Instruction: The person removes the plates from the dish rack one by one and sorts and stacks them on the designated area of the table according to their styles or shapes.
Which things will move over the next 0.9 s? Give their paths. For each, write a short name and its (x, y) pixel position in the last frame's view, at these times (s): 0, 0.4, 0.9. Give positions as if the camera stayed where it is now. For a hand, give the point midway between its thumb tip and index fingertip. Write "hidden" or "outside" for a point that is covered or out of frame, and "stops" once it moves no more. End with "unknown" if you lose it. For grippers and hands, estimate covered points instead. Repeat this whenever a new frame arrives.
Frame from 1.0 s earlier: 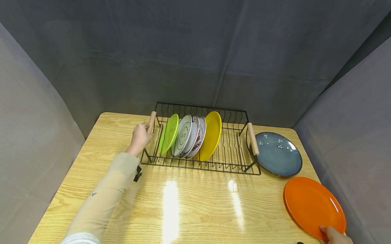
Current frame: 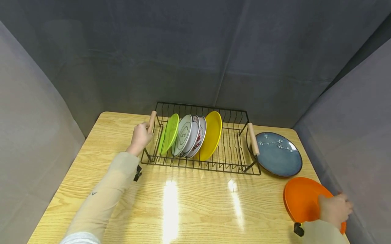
right hand: (334, 195) (306, 151) (267, 128)

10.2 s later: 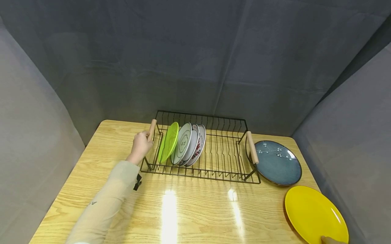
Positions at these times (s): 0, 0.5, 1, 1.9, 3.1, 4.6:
left hand: (158, 136) (158, 136) (159, 137) (158, 136) (158, 136) (183, 144)

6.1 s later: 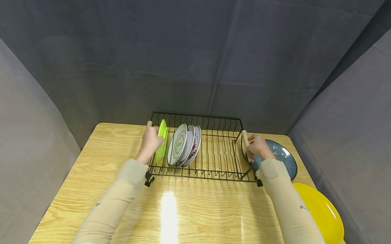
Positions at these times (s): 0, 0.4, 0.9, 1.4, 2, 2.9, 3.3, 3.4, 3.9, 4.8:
small lime green plate: (162, 142) (162, 130) (160, 111) (142, 106) (122, 121) (114, 137) (115, 138) (115, 139) (116, 141) (117, 144)
left hand: (167, 136) (165, 125) (161, 112) (143, 112) (130, 130) (126, 145) (127, 146) (127, 146) (129, 149) (130, 156)

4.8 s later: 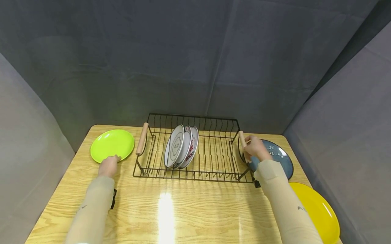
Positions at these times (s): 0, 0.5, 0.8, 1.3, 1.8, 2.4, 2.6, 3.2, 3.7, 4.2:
left hand: (126, 158) (126, 159) (128, 157) (140, 127) (172, 130) (189, 141) (189, 144) (189, 147) (184, 144) (178, 138)

